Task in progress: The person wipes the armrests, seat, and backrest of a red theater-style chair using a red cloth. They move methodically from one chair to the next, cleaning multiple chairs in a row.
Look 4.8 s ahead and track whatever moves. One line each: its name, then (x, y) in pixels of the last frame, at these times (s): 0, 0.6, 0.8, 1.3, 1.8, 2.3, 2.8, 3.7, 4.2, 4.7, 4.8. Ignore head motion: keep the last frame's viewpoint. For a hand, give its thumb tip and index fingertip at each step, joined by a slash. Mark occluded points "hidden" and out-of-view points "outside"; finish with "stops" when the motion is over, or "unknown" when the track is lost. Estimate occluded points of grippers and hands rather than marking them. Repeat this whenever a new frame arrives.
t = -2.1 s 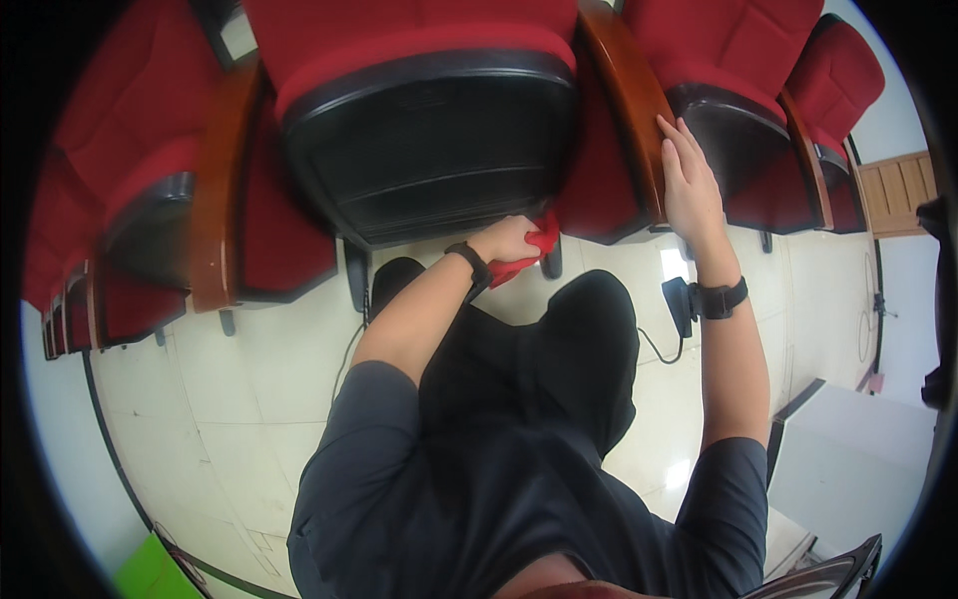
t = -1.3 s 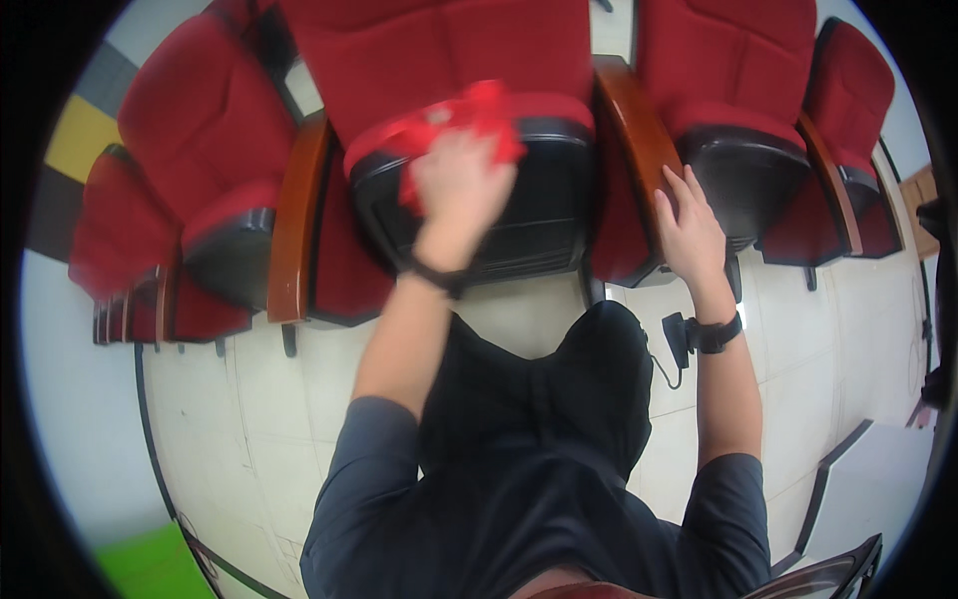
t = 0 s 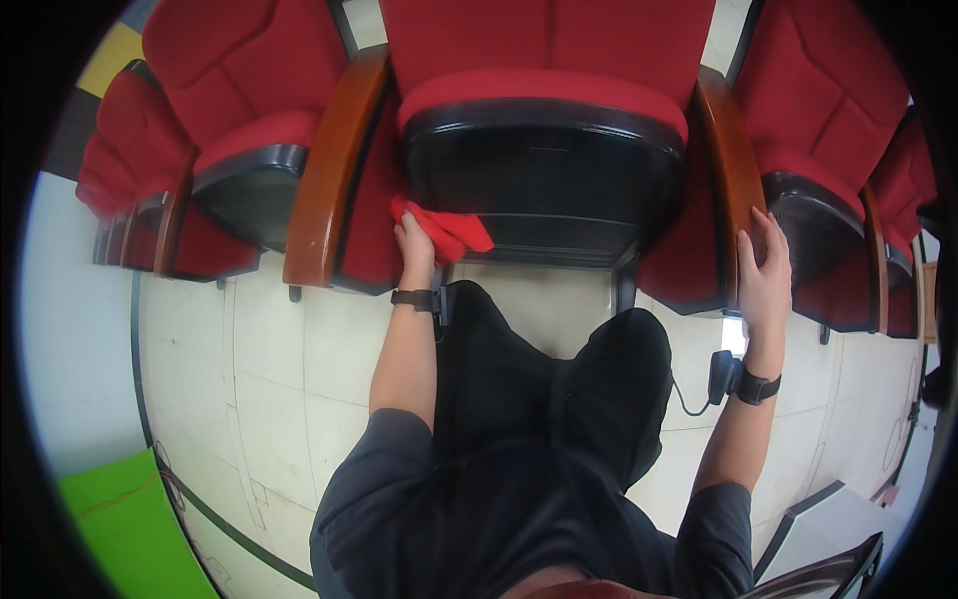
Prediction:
red cloth: (446, 231) (535, 89) (630, 107) (645, 207) (557, 101) (443, 221) (449, 246) (491, 263) (498, 243) (489, 261) (482, 241)
left hand: (401, 209)/(410, 209) (588, 136)/(569, 112) (668, 162)/(664, 132) (655, 247)/(668, 228) (582, 145)/(582, 111) (415, 202)/(421, 197) (455, 246)/(438, 237) (465, 260)/(470, 252) (471, 233)/(479, 228) (458, 254)/(470, 245) (459, 235)/(472, 230)
right hand: (745, 233)/(756, 210) (742, 232)/(755, 211) (741, 231)/(754, 210) (741, 233)/(754, 211) (746, 232)/(754, 212) (748, 233)/(758, 211) (758, 236)/(765, 214) (775, 240)/(777, 219) stops

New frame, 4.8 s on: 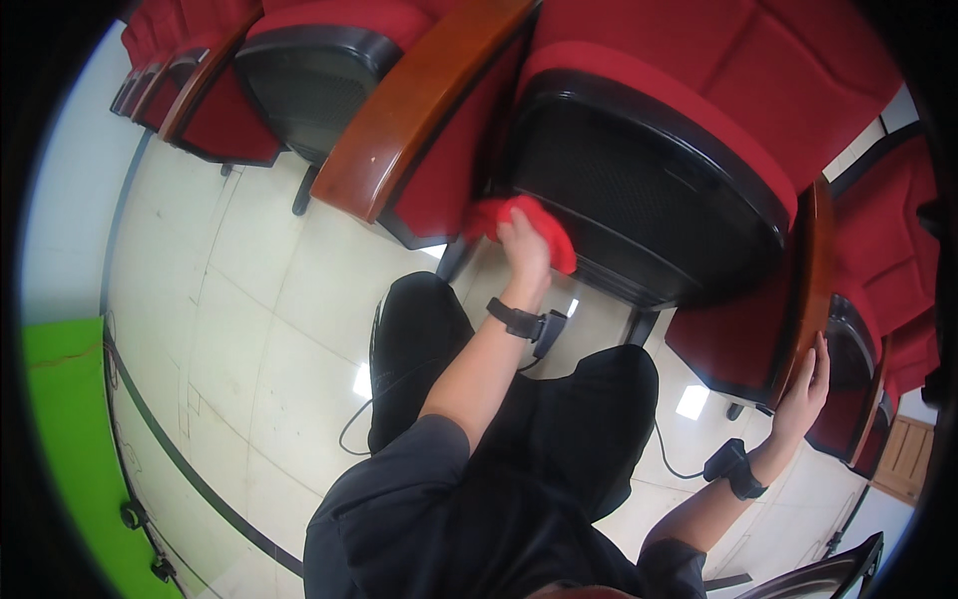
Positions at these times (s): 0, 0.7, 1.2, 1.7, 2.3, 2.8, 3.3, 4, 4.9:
red cloth: (530, 228) (559, 137) (705, 215) (666, 199) (547, 152) (701, 263) (535, 163) (677, 275) (669, 268)
left hand: (510, 212)/(522, 212) (617, 188)/(589, 137) (690, 258)/(702, 238) (681, 259)/(693, 217) (562, 190)/(566, 150) (701, 297)/(716, 283) (558, 209)/(559, 166) (656, 297)/(665, 290) (662, 296)/(672, 287)

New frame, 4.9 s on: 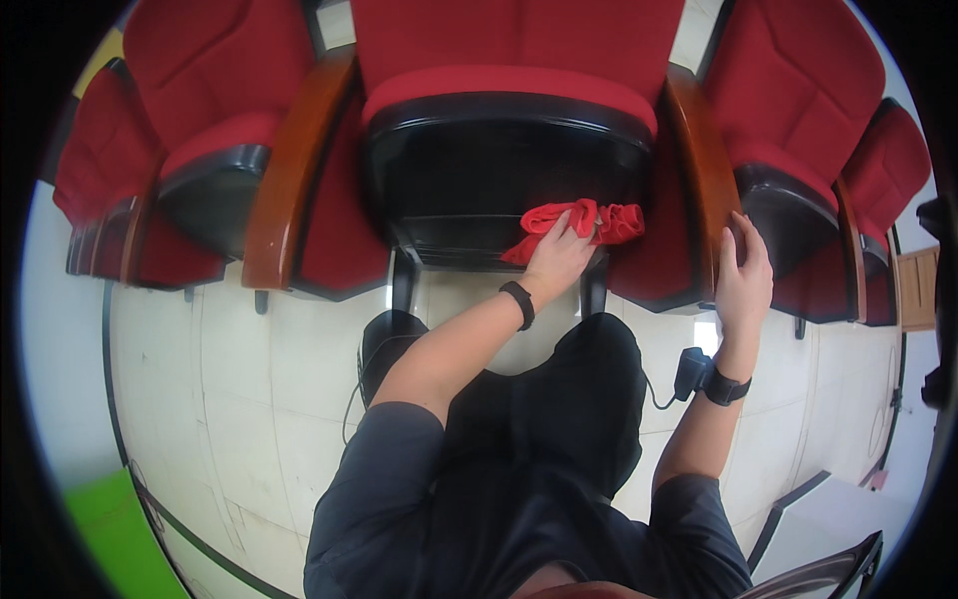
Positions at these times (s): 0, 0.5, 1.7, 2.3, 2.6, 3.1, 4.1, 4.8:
red cloth: (578, 225) (419, 216) (488, 243) (508, 247) (406, 243) (542, 252) (514, 266) (509, 278)
left hand: (582, 252)/(589, 240) (454, 236)/(429, 207) (523, 254)/(499, 241) (489, 267)/(500, 258) (440, 257)/(412, 228) (578, 256)/(539, 244) (504, 248)/(485, 252) (474, 269)/(487, 260)
right hand: (729, 232)/(736, 218) (732, 230)/(738, 215) (734, 229)/(738, 219) (737, 231)/(740, 219) (734, 230)/(737, 218) (739, 230)/(741, 215) (752, 228)/(750, 215) (741, 225)/(742, 214)

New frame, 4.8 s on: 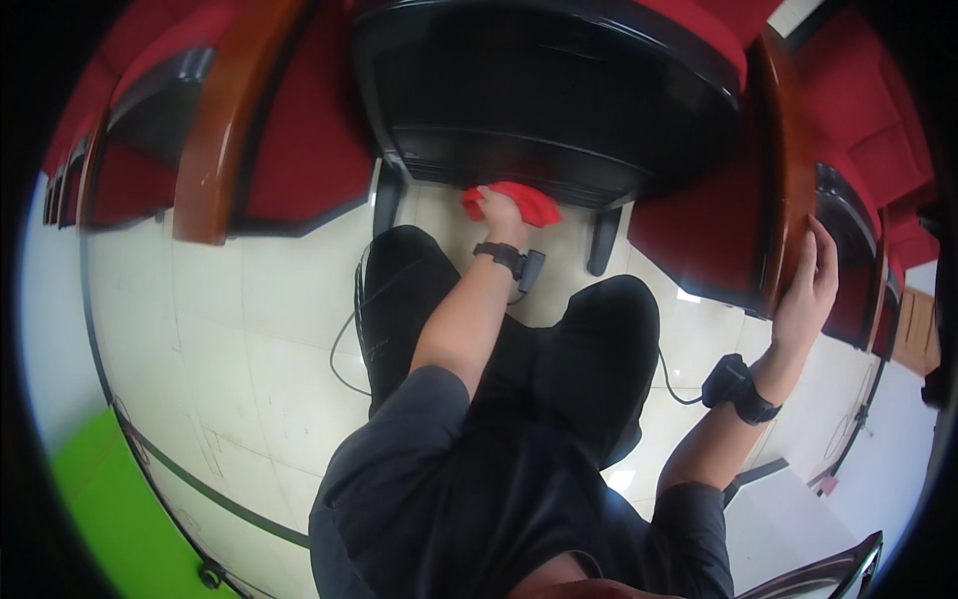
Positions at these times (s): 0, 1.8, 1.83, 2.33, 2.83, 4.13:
red cloth: (515, 202) (529, 140) (552, 140) (369, 75) (675, 27) (555, 185)
left hand: (476, 188)/(491, 179) (579, 169)/(561, 120) (590, 176)/(584, 129) (440, 111)/(408, 52) (704, 95)/(714, 66) (535, 225)/(565, 200)
right hand: (810, 233)/(810, 217) (786, 226)/(796, 209) stops

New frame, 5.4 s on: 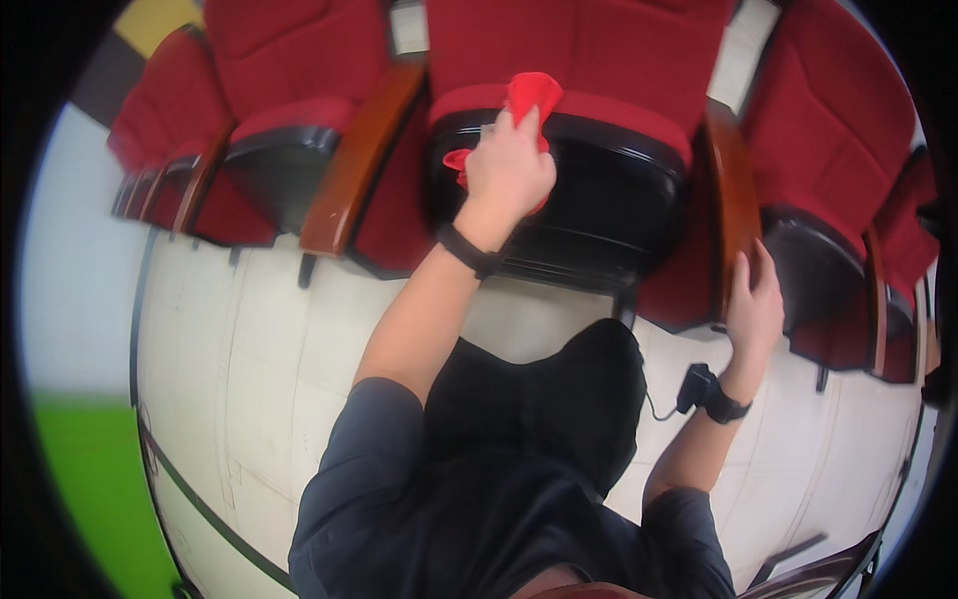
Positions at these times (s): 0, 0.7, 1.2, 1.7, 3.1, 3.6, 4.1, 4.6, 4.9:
red cloth: (518, 120) (606, 237) (591, 271) (565, 300) (532, 293) (490, 271) (491, 289) (605, 322) (628, 331)
left hand: (530, 152)/(521, 109) (642, 254)/(660, 235) (624, 284)/(633, 264) (586, 322)/(611, 307) (506, 276)/(519, 271) (473, 256)/(455, 248) (483, 273)/(472, 258) (596, 294)/(608, 295) (624, 298)/(636, 299)
right hand: (744, 255)/(758, 243) (737, 254)/(754, 243) (738, 256)/(755, 243) (743, 255)/(758, 242) (769, 260)/(771, 247) (775, 261)/(777, 250) (777, 260)/(777, 249) (761, 261)/(767, 250) (757, 260)/(768, 250)

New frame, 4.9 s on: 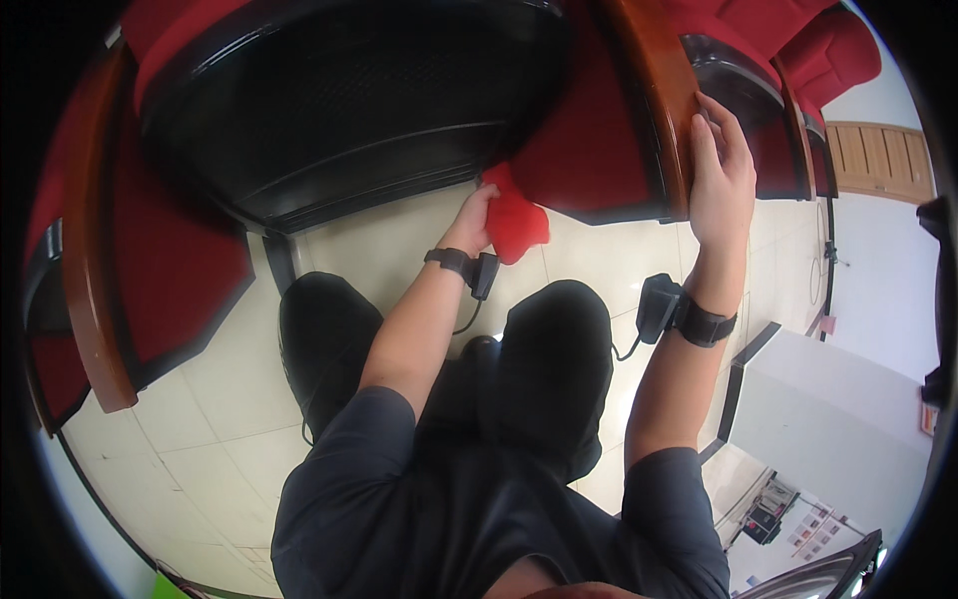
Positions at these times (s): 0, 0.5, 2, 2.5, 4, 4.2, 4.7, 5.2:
red cloth: (515, 219) (536, 186) (713, 120) (665, 108) (516, 333) (524, 338) (515, 293) (409, 153)
red folding chair seat with black underside: (356, 97) (356, 97) (356, 97) (354, 84) (409, 267) (413, 269) (393, 249) (393, 249)
left hand: (495, 183)/(510, 178) (531, 183)/(541, 144) outside (300, 22)/(247, 13) (95, 276)/(91, 294) (96, 277)/(92, 294) (111, 278)/(106, 291) (107, 281)/(105, 290)
right hand: (699, 117)/(701, 98) (690, 115)/(711, 92) (718, 128)/(730, 95) (673, 103)/(679, 77) (518, 363)/(541, 328) (523, 368)/(545, 332) (489, 272)/(504, 255) (388, 194)/(393, 149)

